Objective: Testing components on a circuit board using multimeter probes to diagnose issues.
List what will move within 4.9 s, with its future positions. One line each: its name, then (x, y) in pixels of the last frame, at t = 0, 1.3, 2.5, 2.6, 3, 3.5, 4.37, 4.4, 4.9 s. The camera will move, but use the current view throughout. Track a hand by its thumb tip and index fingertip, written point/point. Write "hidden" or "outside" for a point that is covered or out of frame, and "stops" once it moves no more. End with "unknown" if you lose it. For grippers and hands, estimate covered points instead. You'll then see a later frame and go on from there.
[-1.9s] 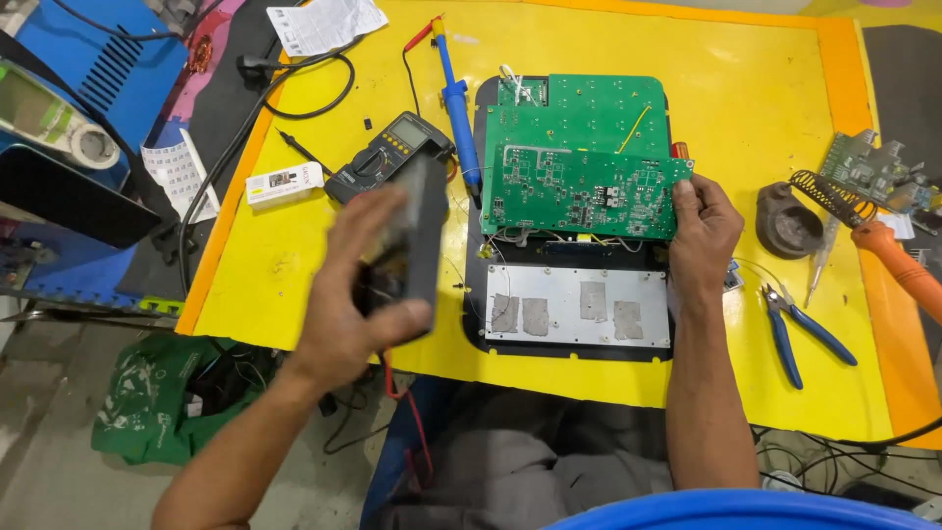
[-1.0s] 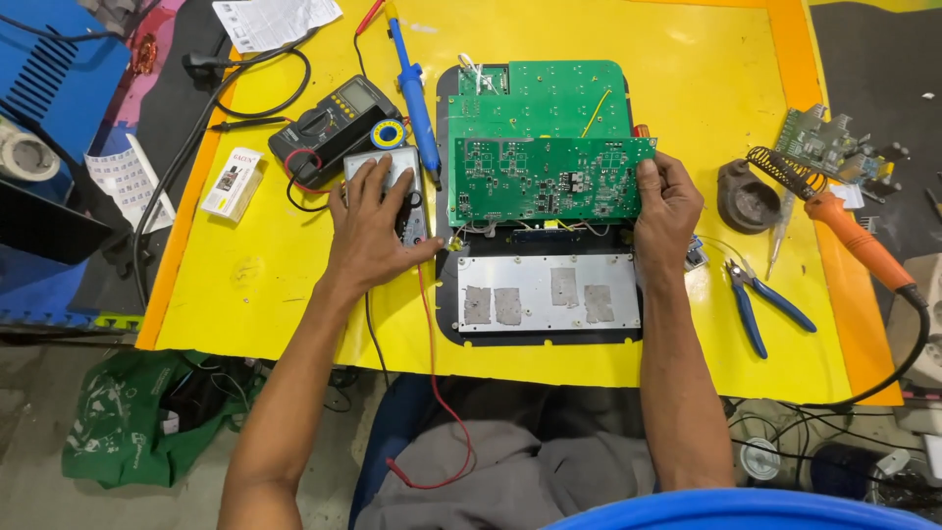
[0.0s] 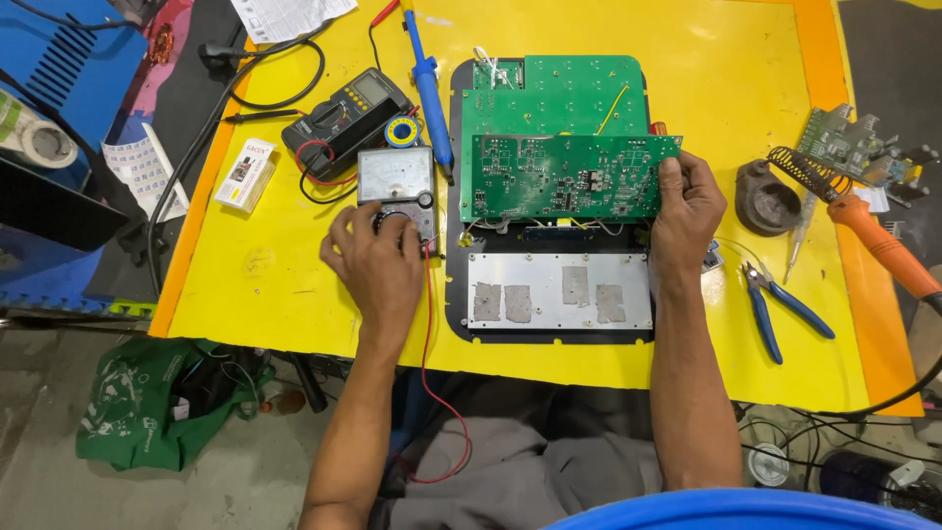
long green circuit board: (573, 177) (563, 176) (563, 177) (563, 177) (563, 177) (563, 177) (545, 169) (542, 169) (536, 176)
red test probe: (402, 467) hidden hidden hidden hidden (421, 239) (405, 59) (404, 60) (496, 176)
black test probe: hidden hidden (689, 386) (698, 351) (698, 292) (698, 216) (665, 156) (662, 155) (645, 183)
left hand: (417, 228)/(411, 225) (446, 322)/(447, 289) (388, 300)/(398, 332) (397, 292)/(382, 328) (566, 386)/(591, 368) (438, 229)/(443, 216) (429, 49)/(439, 63) (435, 52)/(442, 69) (524, 164)/(521, 140)
right hand: (672, 158)/(663, 153) (658, 163)/(652, 165) (670, 405)/(658, 378) (675, 358)/(669, 328) (531, 419)/(484, 389) (676, 185)/(701, 165) (644, 155)/(647, 153) (641, 154)/(645, 153) (617, 181)/(629, 179)

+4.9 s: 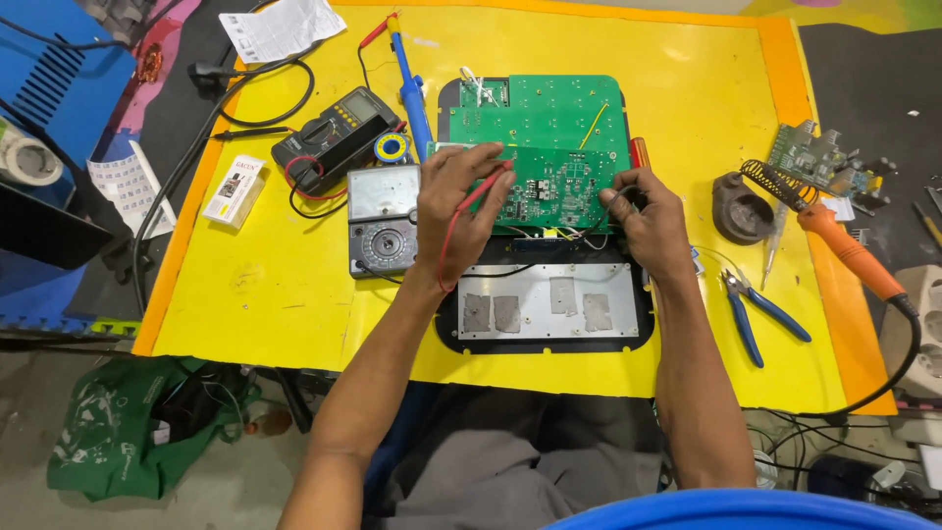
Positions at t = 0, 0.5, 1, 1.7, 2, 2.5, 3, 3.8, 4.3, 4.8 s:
red test probe: (486, 185) (525, 175) (528, 165) (515, 166) (520, 185) stops
black test probe: (629, 193) (658, 189) (661, 155) (621, 186) (613, 188) (630, 177) (630, 204) (625, 205) stops
left hand: (513, 174)/(509, 151) (565, 175)/(552, 172) (565, 159)/(557, 159) (552, 150)/(545, 149) (555, 176)/(546, 174) (558, 187)/(545, 182) (556, 188)/(547, 187) (554, 183)/(545, 183) stops
right hand: (602, 191)/(613, 189) (626, 169)/(634, 166) (712, 159)/(658, 128) (590, 183)/(615, 149) (583, 189)/(607, 153) (617, 175)/(625, 154) (594, 193)/(595, 183) (584, 197)/(586, 184) stops

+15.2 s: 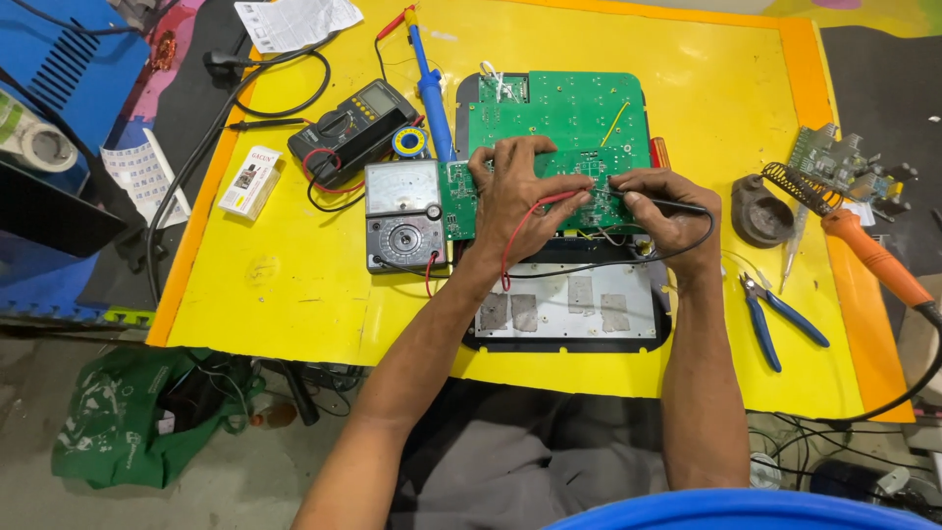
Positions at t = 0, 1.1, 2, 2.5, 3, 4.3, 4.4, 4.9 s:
black test probe: (664, 202) (667, 209) (658, 213) (670, 209) (662, 214) (632, 214) (616, 247) hidden
left hand: (589, 197)/(588, 184) (587, 192)/(585, 180) (589, 185)/(582, 183) (581, 179)/(575, 180) (578, 174)/(572, 178) (581, 173)/(574, 172) stops
right hand: (620, 195)/(622, 190) (629, 197)/(631, 192) (622, 198)/(620, 194) (640, 190)/(640, 189) (628, 200)/(626, 195) (626, 211)/(631, 185) (653, 244)/(658, 210) (758, 328)/(778, 316)

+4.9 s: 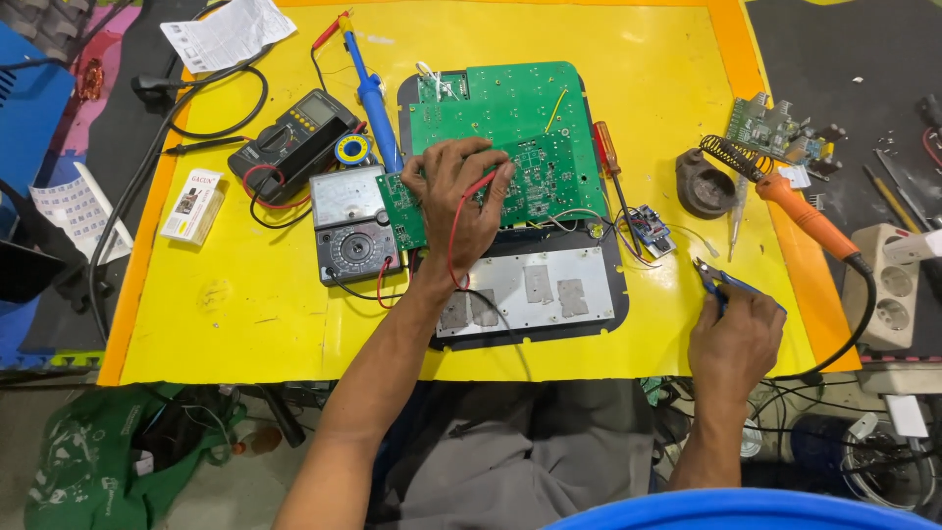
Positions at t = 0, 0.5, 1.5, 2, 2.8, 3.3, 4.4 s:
blue-handled wire cutters: (724, 289) (657, 241) (561, 204) stops
right hand: (711, 297)/(728, 283) (689, 244)/(659, 229) (547, 211)/(555, 184) (550, 209)/(553, 183) (549, 205)/(551, 176) (549, 205)/(552, 176) (552, 210)/(562, 180)

